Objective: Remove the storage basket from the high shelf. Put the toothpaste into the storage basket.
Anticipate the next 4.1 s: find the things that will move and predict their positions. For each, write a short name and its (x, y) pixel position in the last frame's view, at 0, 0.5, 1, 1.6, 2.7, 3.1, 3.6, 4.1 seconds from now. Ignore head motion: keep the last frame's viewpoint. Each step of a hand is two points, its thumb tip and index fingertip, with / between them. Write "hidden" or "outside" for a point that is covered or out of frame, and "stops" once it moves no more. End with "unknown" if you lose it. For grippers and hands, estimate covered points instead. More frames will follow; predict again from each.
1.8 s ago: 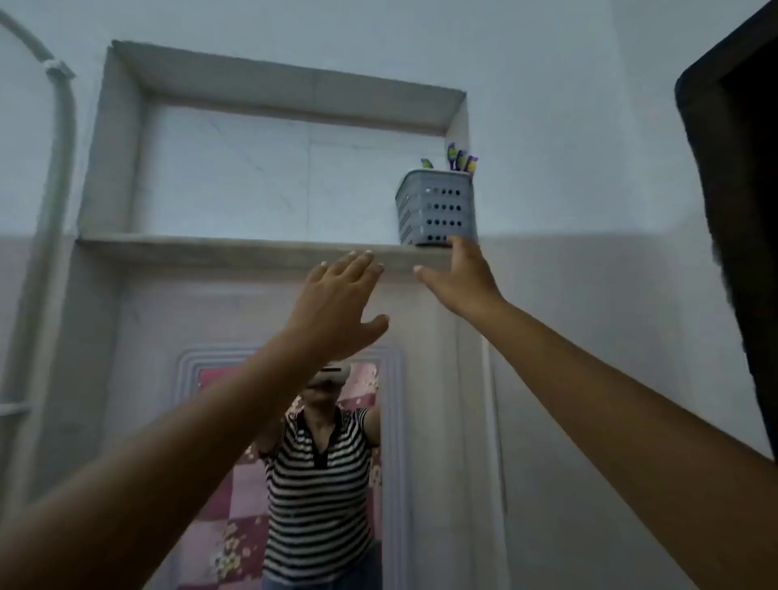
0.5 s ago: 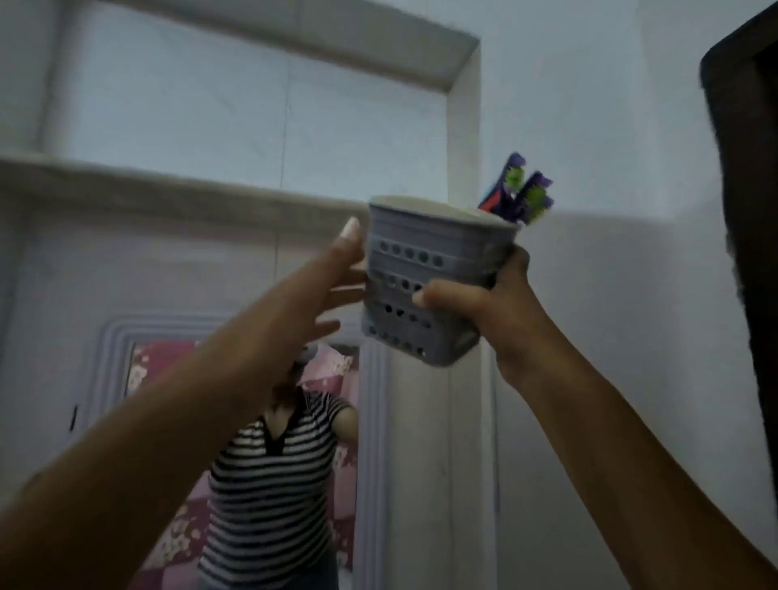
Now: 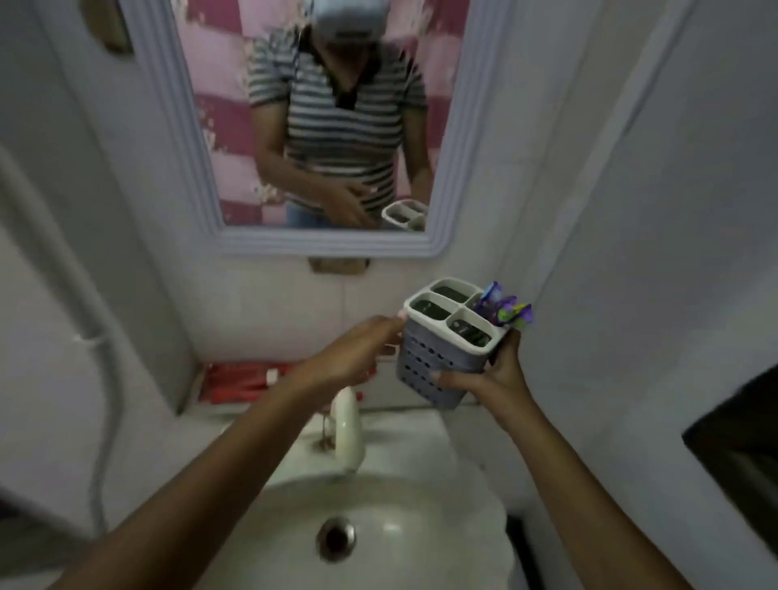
gray perforated storage basket: (447, 343) (416, 420) (413, 425) (411, 420) stops
slim red toothpaste tube: hidden (329, 387) (337, 387) (371, 325) (392, 390) stops
red Closeup toothpaste tube: hidden (342, 367) (342, 367) (342, 367) (342, 367) (348, 368) (356, 361) (378, 348)
left hand: (407, 308)/(413, 329) (282, 407)/(287, 401) (319, 394)/(321, 375) (359, 322)/(356, 313) (391, 367)/(386, 351) (334, 377)/(336, 359) (349, 373)/(348, 351) (364, 347)/(384, 326)
right hand: (438, 384)/(480, 323) (427, 470)/(421, 425) (433, 469)/(421, 428) (424, 463)/(417, 420) (419, 464)/(416, 418) (419, 462)/(415, 421) (418, 462)/(416, 421) (419, 464)/(417, 413)

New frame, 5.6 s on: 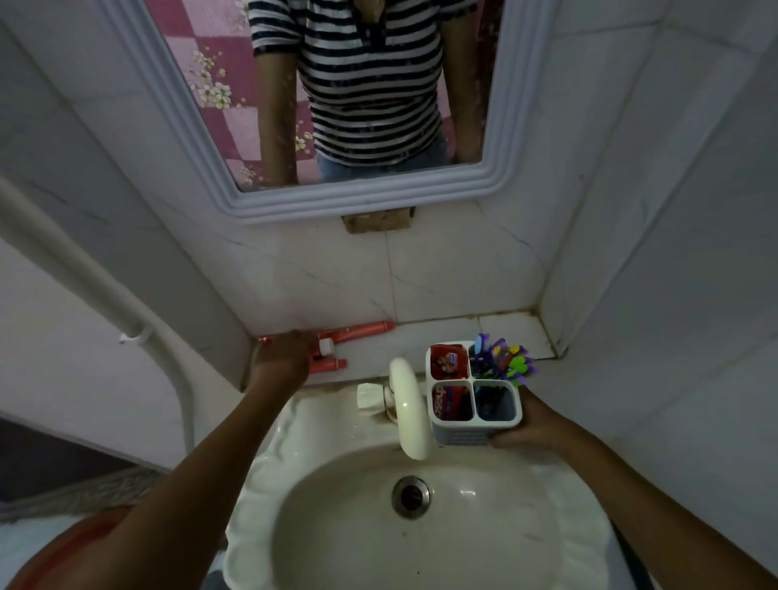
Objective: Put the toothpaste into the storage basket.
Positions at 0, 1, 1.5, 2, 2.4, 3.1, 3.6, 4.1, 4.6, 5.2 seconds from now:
red toothpaste tube with white cap: (304, 348) (429, 363) (448, 398) (446, 394) (450, 395) (449, 393) (447, 392) (452, 395) (446, 394) (445, 396)
slim red toothpaste tube: (319, 366) (319, 366) (319, 366) (319, 366) (319, 366) (311, 374) (394, 324) (448, 387) (430, 395) (430, 398)
slim red toothpaste tube: (360, 331) (360, 331) (360, 331) (360, 331) (360, 331) (360, 331) (360, 331) (360, 331) (363, 328) (375, 294)
left hand: (340, 356)/(324, 336) (435, 384)/(453, 352) (450, 397)/(454, 369) (444, 374)/(447, 361) (452, 385)/(449, 368) (301, 373)/(300, 371) (381, 320)/(384, 304) (448, 390)/(450, 367) (356, 343)/(355, 324) (374, 302)/(369, 295)

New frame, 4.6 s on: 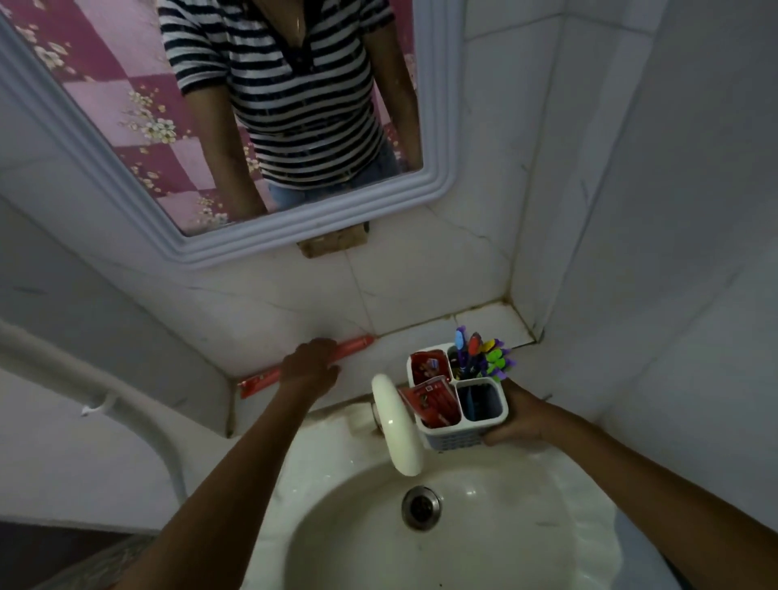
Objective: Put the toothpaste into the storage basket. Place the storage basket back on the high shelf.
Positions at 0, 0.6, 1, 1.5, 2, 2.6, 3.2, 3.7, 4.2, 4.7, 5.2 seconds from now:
gray perforated storage basket: (457, 399) (454, 399) (459, 408) (454, 398) (459, 398) (460, 410) (455, 398) (470, 229) hidden hidden hidden
red Closeup toothpaste tube: (429, 367) (429, 367) (428, 366) (427, 365) (431, 367) (432, 364) (432, 361) (446, 122) hidden hidden hidden
red toothpaste tube with white cap: (436, 400) (435, 402) (435, 408) (433, 399) (440, 401) (436, 405) (430, 395) (421, 164) hidden hidden hidden
slim red toothpaste tube: (419, 405) (420, 408) (418, 407) (416, 406) (420, 407) (424, 415) (419, 407) (402, 171) hidden hidden hidden
slim red toothpaste tube: (344, 349) (348, 314) (467, 391) hidden hidden hidden hidden hidden hidden hidden hidden
slim red toothpaste tube: (263, 381) (263, 381) (263, 381) (285, 373) (297, 380) (462, 396) (489, 405) (540, 189) hidden hidden hidden
left hand: (340, 365)/(337, 346) (348, 322)/(344, 316) (486, 398)/(461, 372) (296, 364)/(290, 348) (293, 394)/(290, 387) (458, 379)/(454, 365) (425, 346)/(404, 370) (340, 91)/(397, 146) unknown
right hand: (482, 443)/(470, 382) (482, 445)/(471, 383) (485, 446)/(471, 379) (482, 448)/(470, 380) (483, 448)/(474, 383) (483, 446)/(470, 380) (476, 451)/(470, 379) (474, 273)/(521, 149) unknown

